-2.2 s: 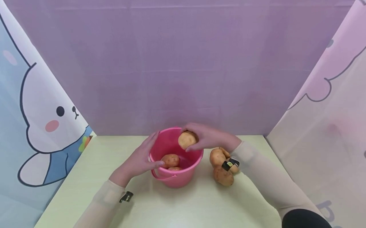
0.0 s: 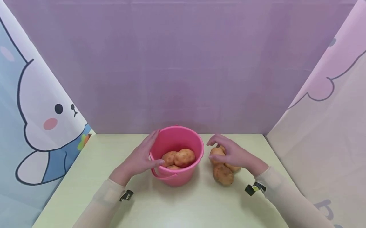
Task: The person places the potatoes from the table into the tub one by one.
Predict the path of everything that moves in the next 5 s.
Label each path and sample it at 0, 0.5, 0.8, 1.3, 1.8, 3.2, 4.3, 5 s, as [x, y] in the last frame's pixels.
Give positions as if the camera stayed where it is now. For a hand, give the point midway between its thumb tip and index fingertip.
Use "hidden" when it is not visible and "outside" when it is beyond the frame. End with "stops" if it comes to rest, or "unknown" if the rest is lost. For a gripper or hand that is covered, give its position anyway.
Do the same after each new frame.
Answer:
potato: [223, 175] [223, 175] [223, 175] [220, 174] [220, 174] [221, 170] [219, 155] [214, 147]
right hand: [207, 153] [213, 164] [214, 168] [214, 172] [213, 175] [215, 169] [213, 154] [207, 146]

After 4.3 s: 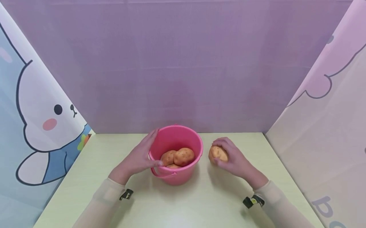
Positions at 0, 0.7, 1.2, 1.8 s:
potato: [218, 154] [213, 145] [207, 142] [195, 139]
right hand: [212, 153] [206, 145] [199, 143] [187, 141]

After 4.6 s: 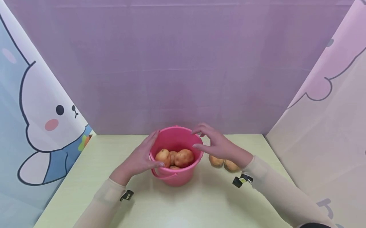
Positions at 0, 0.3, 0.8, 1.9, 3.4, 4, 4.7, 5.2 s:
potato: [232, 165] [232, 165] [232, 165] [232, 165] [233, 162] [232, 164] [233, 160] [232, 157]
right hand: [191, 142] [204, 142] [219, 149] [230, 154] [227, 163] [227, 165] [228, 161] [226, 158]

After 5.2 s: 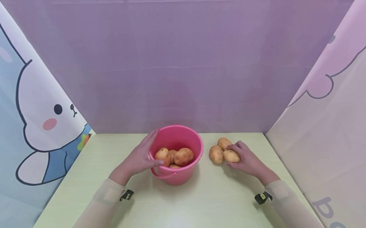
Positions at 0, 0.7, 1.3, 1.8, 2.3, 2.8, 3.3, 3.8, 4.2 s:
potato: [232, 156] [226, 147] [218, 138] [207, 134] [193, 131] [183, 131] [177, 132] [174, 133] [173, 145]
right hand: [226, 157] [219, 149] [210, 141] [199, 137] [185, 136] [177, 135] [170, 136] [168, 137] unknown

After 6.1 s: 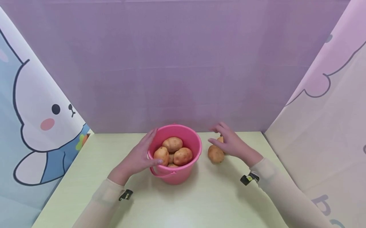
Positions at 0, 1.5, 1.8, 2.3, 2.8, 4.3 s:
potato: [216, 154] [216, 154] [213, 153] [213, 153] [213, 151] [212, 133]
right hand: [208, 137] [207, 152] [207, 153] [208, 153] [207, 151] [205, 133]

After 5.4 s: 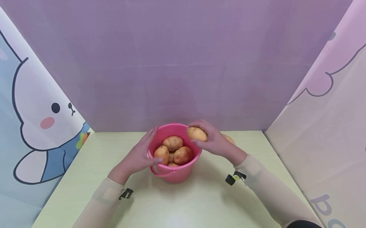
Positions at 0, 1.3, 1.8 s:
potato: [197, 134] [181, 143] hidden
right hand: [188, 135] [172, 145] unknown

